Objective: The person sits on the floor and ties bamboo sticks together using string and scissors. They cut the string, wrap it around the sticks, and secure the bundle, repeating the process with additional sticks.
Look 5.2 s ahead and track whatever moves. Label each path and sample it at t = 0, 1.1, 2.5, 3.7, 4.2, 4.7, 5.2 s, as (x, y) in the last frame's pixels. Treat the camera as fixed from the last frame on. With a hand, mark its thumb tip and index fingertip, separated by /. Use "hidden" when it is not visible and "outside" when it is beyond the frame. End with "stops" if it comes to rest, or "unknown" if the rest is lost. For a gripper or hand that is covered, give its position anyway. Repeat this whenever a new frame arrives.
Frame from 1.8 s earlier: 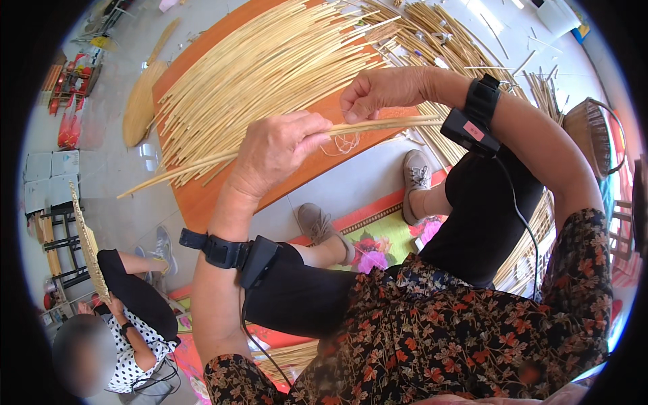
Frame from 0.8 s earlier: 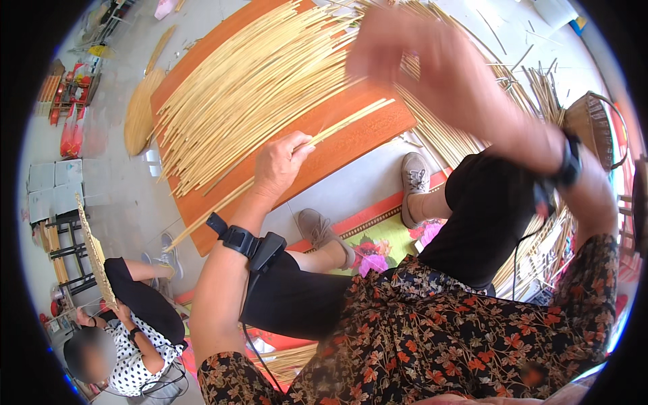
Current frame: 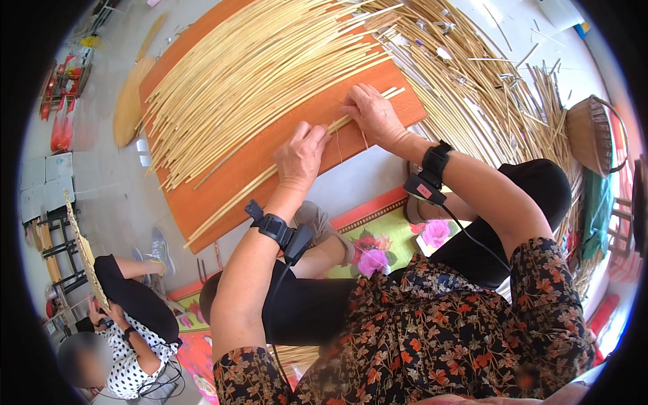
pair of bamboo sticks: (299, 152) (277, 170) (299, 152) stops
pair of bamboo sticks: hidden hidden hidden hidden hidden (214, 75) (230, 132)
thin white string: (350, 142) (352, 143) (325, 131) (323, 123) (326, 121) (331, 120) hidden
left hand: (328, 137)/(325, 132) (242, 206)/(236, 193) (241, 158)/(240, 148) (250, 106)/(245, 100) (249, 101)/(246, 99) (220, 79)/(220, 77) (225, 139)/(234, 136)
right hand: (346, 108)/(351, 103) (358, 114)/(363, 110) (314, 212)/(308, 203) (304, 212)/(298, 202) (300, 208)/(294, 195) (294, 172)/(290, 165) (283, 121)/(279, 112)

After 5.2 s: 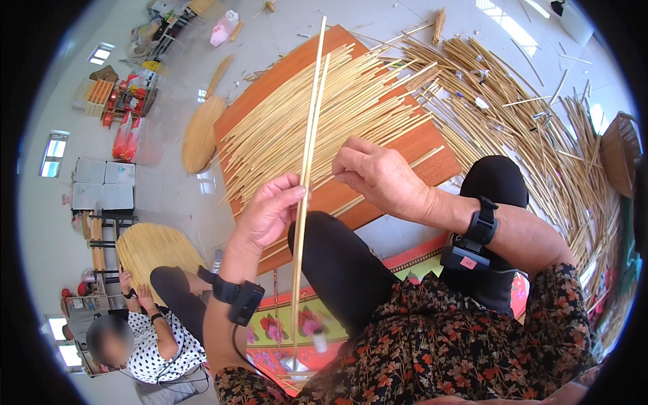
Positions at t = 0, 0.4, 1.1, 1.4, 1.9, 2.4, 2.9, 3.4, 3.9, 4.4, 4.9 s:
pair of bamboo sticks: (305, 182) (321, 197) (286, 147) (295, 136) (312, 160) (327, 168) (331, 171) (301, 178) (294, 199) (295, 201) (322, 166)
thin white string: hidden hidden (371, 163) (380, 151) (387, 169) (390, 168) (389, 173) (384, 169) stops
left hand: (301, 187)/(307, 185) (316, 192)/(322, 188) (285, 159)/(292, 155) (289, 148)/(295, 150) (300, 183)/(306, 190) (290, 218)/(300, 223) (290, 227)/(301, 235) (310, 212)/(315, 195) (273, 217)/(277, 204) (277, 214)/(282, 205) (263, 225)/(265, 212)
right hand: (344, 179)/(341, 173) (341, 252)/(331, 249) (371, 88)/(368, 84) (368, 101)/(371, 105) (370, 115)/(373, 119) (361, 115)/(372, 123) (354, 126)/(356, 134) (383, 99)/(384, 105) (393, 101)/(391, 107) (395, 101)/(397, 108) (377, 103)/(378, 109)

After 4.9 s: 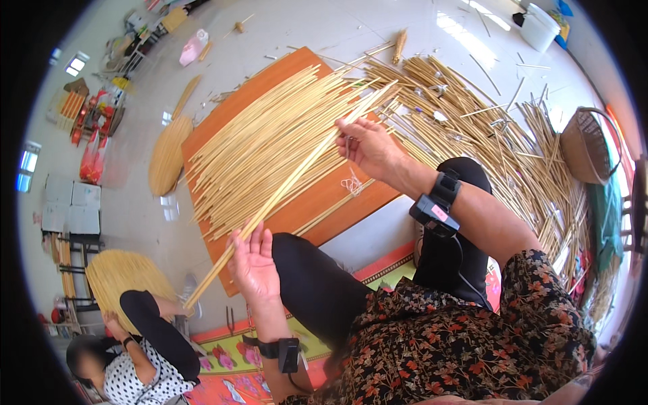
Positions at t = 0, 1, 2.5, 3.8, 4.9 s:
pair of bamboo sticks: (291, 182) (287, 174) (258, 214) (273, 201) (306, 177)
left hand: (235, 241)/(236, 229) (217, 243)/(226, 235) (223, 244)/(230, 235) (213, 258)/(217, 249) (303, 188)/(301, 170)
right hand: (342, 121)/(342, 126) (332, 127)/(326, 124) (358, 121)/(357, 125) (351, 125)/(352, 132) (344, 136)/(344, 143)

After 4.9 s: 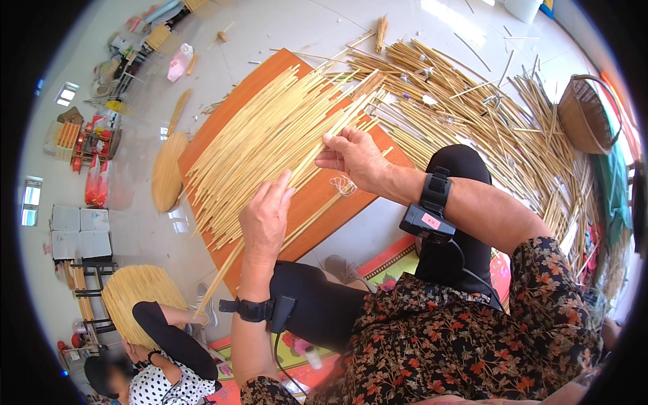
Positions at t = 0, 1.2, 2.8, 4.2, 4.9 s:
pair of bamboo sticks: (291, 180) (302, 191) (306, 196) (307, 193) (296, 184)
thin white string: (343, 184) (352, 186) (361, 182) (350, 182) (350, 183)
left hand: (289, 192)/(285, 174) (307, 196)/(307, 182) (314, 200)/(315, 187) (315, 194)/(315, 180) (289, 192)/(302, 186)
right hand: (324, 134)/(325, 141) (380, 144)/(375, 147) (389, 139)/(383, 140) (361, 135)/(359, 144) (374, 118)/(371, 124)

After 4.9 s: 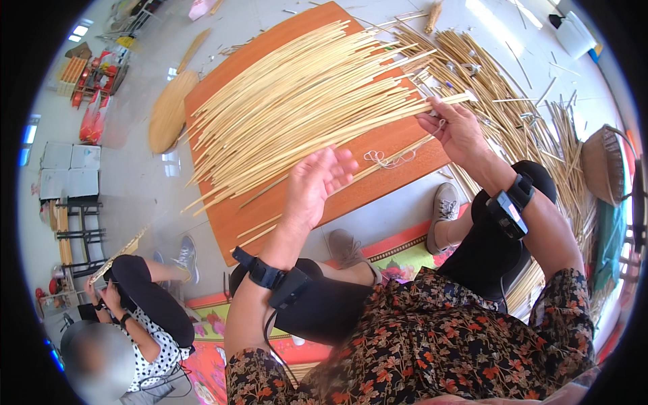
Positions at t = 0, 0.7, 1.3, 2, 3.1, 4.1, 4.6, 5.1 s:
pair of bamboo sticks: (329, 144) (315, 140) (332, 134) (334, 137) (339, 137) (341, 132) (307, 140) (311, 134)
left hand: (327, 152)/(340, 148) (283, 144)/(294, 141) (282, 145)/(292, 143) (286, 147)/(295, 144) (287, 147)/(297, 143) (275, 148)/(285, 144) (274, 147)/(279, 143) (249, 147)/(261, 146)

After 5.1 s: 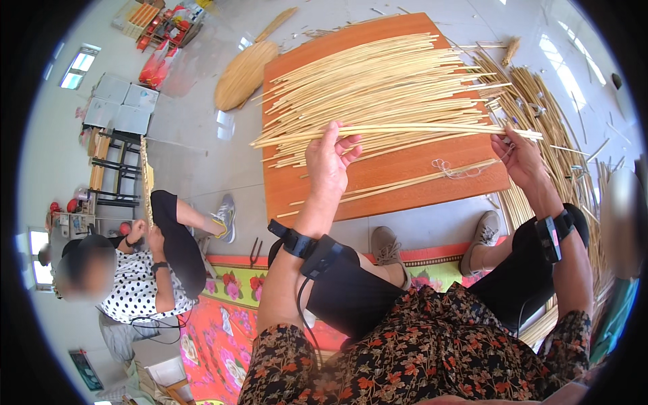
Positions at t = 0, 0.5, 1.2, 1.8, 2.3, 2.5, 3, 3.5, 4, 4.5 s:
pair of bamboo sticks: (390, 129) (403, 128) (419, 124) (416, 139) (424, 148) (423, 147) (402, 159) (408, 167) (408, 172) (404, 174)
thin white string: (458, 170) (459, 169) (458, 169) (459, 170) (460, 172) (458, 172) (449, 189) (446, 190) stops
left hand: (331, 123)/(341, 125) (331, 125)/(339, 127) (321, 123)/(333, 123) (430, 151)/(437, 133) (438, 155)/(445, 142) (438, 154)/(444, 141) (424, 158)/(424, 150) (424, 170)/(427, 160) (422, 176)/(426, 167) (428, 176)/(430, 168)
right hand: (508, 126)/(502, 130) (508, 125)/(499, 128) (506, 124)/(499, 128) (492, 129)/(484, 134) (481, 136)/(472, 140) (481, 135)/(470, 139) (433, 274)/(413, 249) (447, 194)/(451, 187) (457, 182)/(459, 176) (460, 184)/(459, 178)

